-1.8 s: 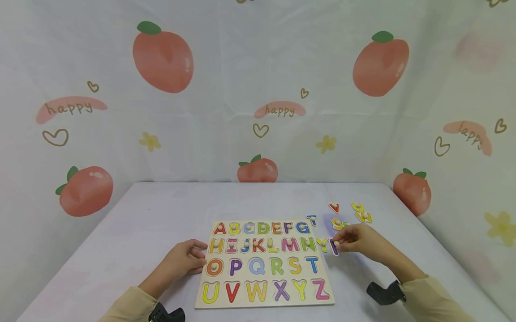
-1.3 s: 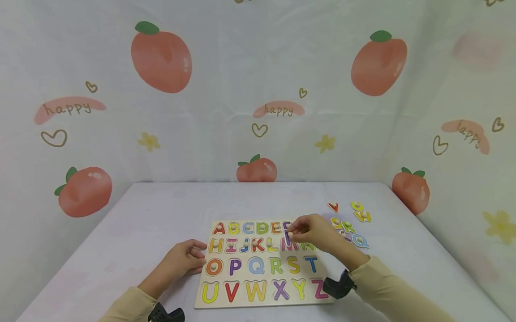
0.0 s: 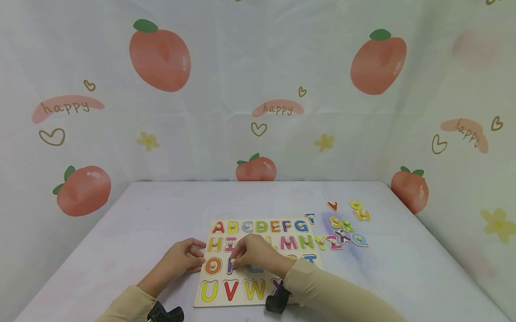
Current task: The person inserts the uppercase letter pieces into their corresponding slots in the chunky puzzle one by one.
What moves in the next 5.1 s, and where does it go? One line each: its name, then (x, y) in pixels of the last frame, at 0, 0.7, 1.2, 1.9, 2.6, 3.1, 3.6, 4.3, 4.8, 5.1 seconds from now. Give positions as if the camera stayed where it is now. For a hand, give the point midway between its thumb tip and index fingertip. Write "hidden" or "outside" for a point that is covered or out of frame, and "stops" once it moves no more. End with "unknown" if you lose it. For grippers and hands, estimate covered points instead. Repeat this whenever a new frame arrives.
light blue letter Q piece: (360, 240) (360, 240) (360, 240) (360, 240) (360, 240) (358, 239) (358, 239) (334, 226) (283, 241) (263, 255)
right hand: (229, 267) (230, 268) (229, 266) (285, 230) (356, 226) (358, 238) (357, 240) (332, 229) (281, 243) (261, 258)

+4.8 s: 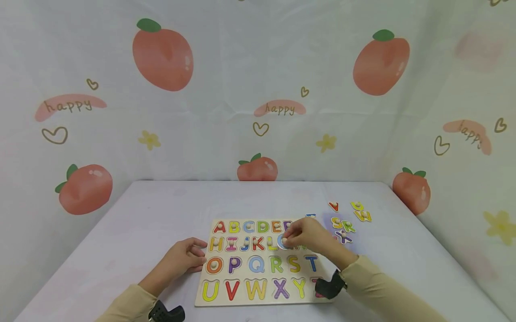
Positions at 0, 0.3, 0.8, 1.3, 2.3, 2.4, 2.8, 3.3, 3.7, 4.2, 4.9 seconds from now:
light blue letter Q piece: (285, 241) (264, 255) (256, 263) stops
green letter R piece: (348, 227) (348, 227) (348, 227) (348, 227) (348, 227) (348, 227) (348, 227) (348, 227) (348, 227) (348, 227) (322, 222)
right hand: (282, 244) (262, 258) (253, 265) (251, 267) (257, 256) (264, 249) (305, 218) (345, 214) (346, 224) (347, 226) (320, 222)

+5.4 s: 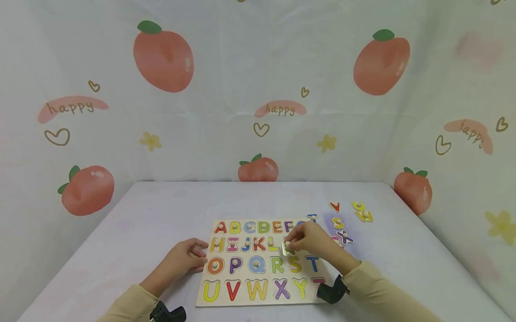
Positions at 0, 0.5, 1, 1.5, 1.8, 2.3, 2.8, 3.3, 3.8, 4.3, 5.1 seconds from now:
green letter R piece: (286, 249) (277, 263) stops
yellow letter S piece: (338, 223) (338, 223) (338, 223) (338, 223) (338, 223) (338, 223) (338, 223) (338, 223) (338, 223) (326, 230) (306, 242)
right hand: (285, 248) (274, 263) (273, 264) (272, 266) (272, 266) (277, 259) (313, 223) (336, 218) (336, 225) unknown

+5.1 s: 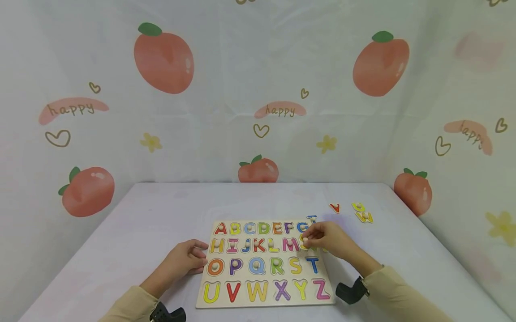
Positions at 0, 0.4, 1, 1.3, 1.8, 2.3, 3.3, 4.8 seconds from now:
yellow letter S piece: (306, 243) (295, 264) stops
blue letter T piece: (313, 219) (313, 219) (313, 219) (313, 219) (313, 219) (313, 219) (313, 219) (311, 241)
right hand: (302, 243) (293, 265) (291, 269) (291, 268) (291, 268) (300, 253) (312, 218) (311, 244)

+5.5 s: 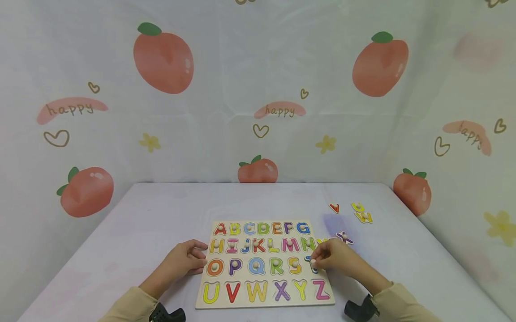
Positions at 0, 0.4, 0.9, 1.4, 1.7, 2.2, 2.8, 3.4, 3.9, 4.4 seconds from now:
right hand: (310, 267) (311, 269) (311, 269) (310, 268) (314, 257) (345, 212) (365, 203) (360, 207) (359, 208) (353, 199)

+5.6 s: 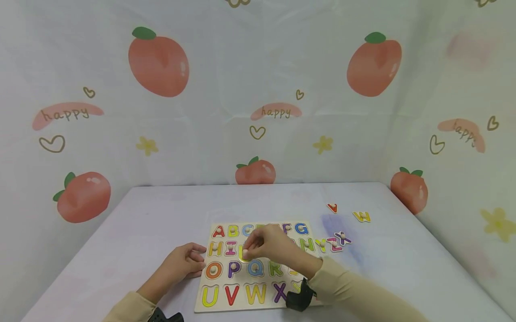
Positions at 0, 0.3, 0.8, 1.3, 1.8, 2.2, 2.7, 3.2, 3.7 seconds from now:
yellow letter U piece: (244, 254) (226, 278) (210, 294) stops
right hand: (242, 257) (223, 281) (207, 297) (205, 299) (204, 301) (204, 301) (211, 284) (264, 235) (322, 190)

